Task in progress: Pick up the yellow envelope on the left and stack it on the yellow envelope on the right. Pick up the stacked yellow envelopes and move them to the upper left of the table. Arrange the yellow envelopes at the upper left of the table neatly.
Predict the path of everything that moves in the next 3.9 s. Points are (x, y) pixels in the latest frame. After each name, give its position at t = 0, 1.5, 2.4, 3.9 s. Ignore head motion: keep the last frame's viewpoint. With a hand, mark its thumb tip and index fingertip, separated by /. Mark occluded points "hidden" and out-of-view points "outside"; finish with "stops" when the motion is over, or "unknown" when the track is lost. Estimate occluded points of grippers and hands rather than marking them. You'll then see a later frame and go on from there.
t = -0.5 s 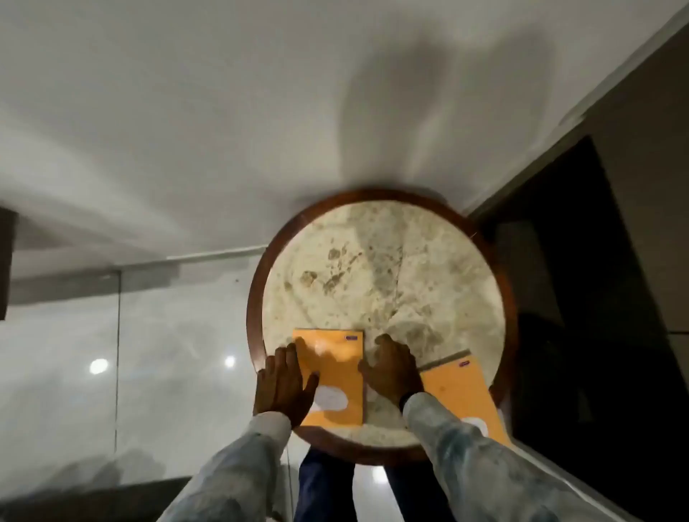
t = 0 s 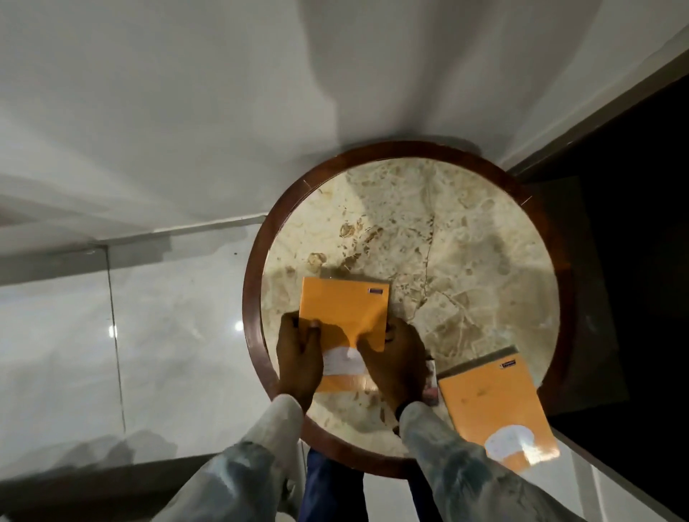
yellow envelope with white label: (342, 334) (398, 231) hidden hidden
yellow envelope with white label: (498, 414) (531, 390) (381, 222) (378, 221)
left hand: (312, 320)/(312, 320) (497, 386)/(485, 383) (359, 228)/(340, 214) (409, 238)/(383, 193)
right hand: (358, 338)/(375, 326) (550, 413)/(573, 403) (404, 224)/(416, 235) (416, 347)/(445, 326)

